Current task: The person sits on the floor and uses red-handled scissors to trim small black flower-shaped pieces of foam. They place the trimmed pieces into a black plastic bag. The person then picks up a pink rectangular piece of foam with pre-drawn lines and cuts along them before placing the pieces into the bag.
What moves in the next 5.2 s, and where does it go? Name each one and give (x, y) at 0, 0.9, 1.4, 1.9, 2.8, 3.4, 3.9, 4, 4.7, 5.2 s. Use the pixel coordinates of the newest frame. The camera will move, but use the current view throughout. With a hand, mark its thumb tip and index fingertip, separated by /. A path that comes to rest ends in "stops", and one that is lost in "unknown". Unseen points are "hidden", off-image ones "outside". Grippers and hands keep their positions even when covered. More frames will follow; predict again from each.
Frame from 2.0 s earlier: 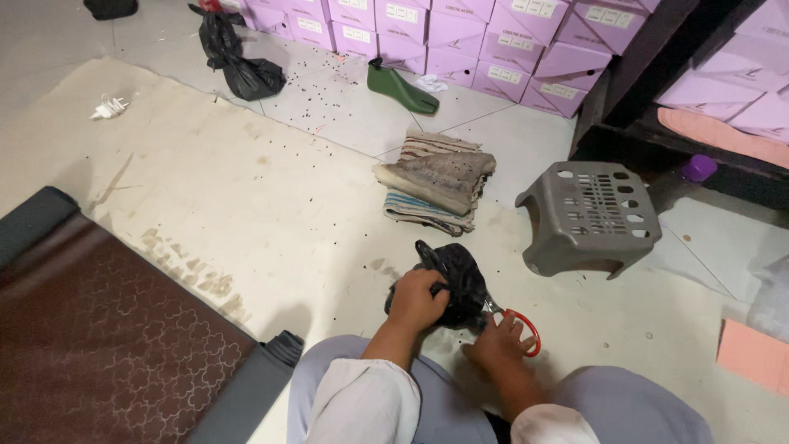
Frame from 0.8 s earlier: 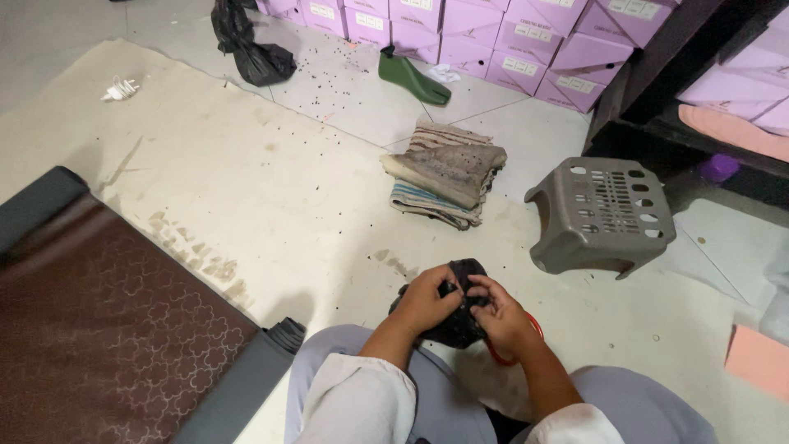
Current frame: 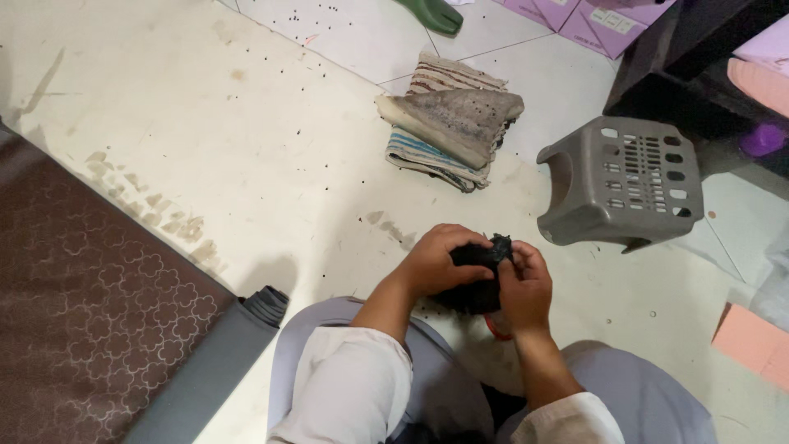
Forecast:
black plastic bag: (475, 274) (479, 220) (477, 222) (502, 161) (482, 180) stops
red-handled scissors: (496, 327) (496, 327) (496, 327) (496, 327) (496, 327) (495, 281) (505, 302) (509, 306) (558, 341) (559, 346)
left hand: (481, 264)/(480, 245) (437, 200)/(432, 198) (430, 200)/(428, 202) (436, 209)/(433, 205) (437, 198)/(431, 193) (458, 371)/(453, 350) (506, 391)/(503, 379) (499, 390)/(492, 378) (512, 420)/(509, 423) (495, 420)/(498, 416)
right hand: (501, 258)/(506, 244) (536, 242)/(549, 231) (504, 224)/(507, 208) (531, 165)/(551, 151) (459, 268)/(486, 234) (473, 310)/(509, 273) (479, 314)/(513, 292) (480, 299)/(504, 290) (565, 299)/(542, 307) (571, 297)/(540, 301)

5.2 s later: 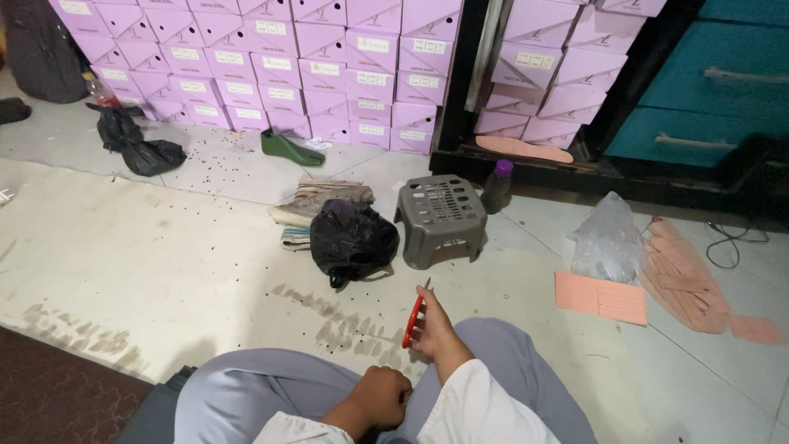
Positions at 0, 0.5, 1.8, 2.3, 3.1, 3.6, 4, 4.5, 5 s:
red-handled scissors: (415, 314) (413, 293) (444, 272) (449, 277) (447, 280) (449, 279) (453, 280) stops
left hand: (400, 407)/(404, 404) (331, 354)/(332, 327) (201, 407)/(175, 404) (195, 381)/(166, 375) stops
right hand: (415, 280)/(409, 300) (420, 268)/(415, 291) (441, 274)/(458, 285) (436, 300)/(467, 299) (434, 296)/(465, 291) (435, 296)/(467, 289) (437, 297)/(470, 289) (437, 295)/(469, 289) (447, 282)/(472, 289)

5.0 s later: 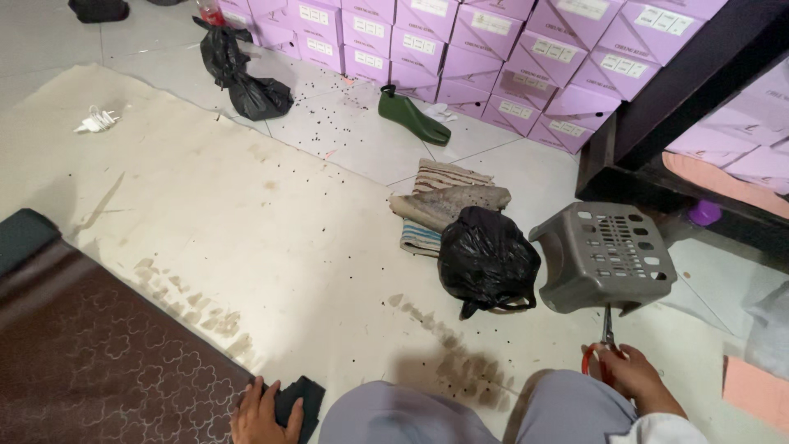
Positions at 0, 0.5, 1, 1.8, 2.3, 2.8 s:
right hand: (591, 341)/(613, 350) (632, 397)/(657, 416) (627, 398)/(645, 421) outside outside outside

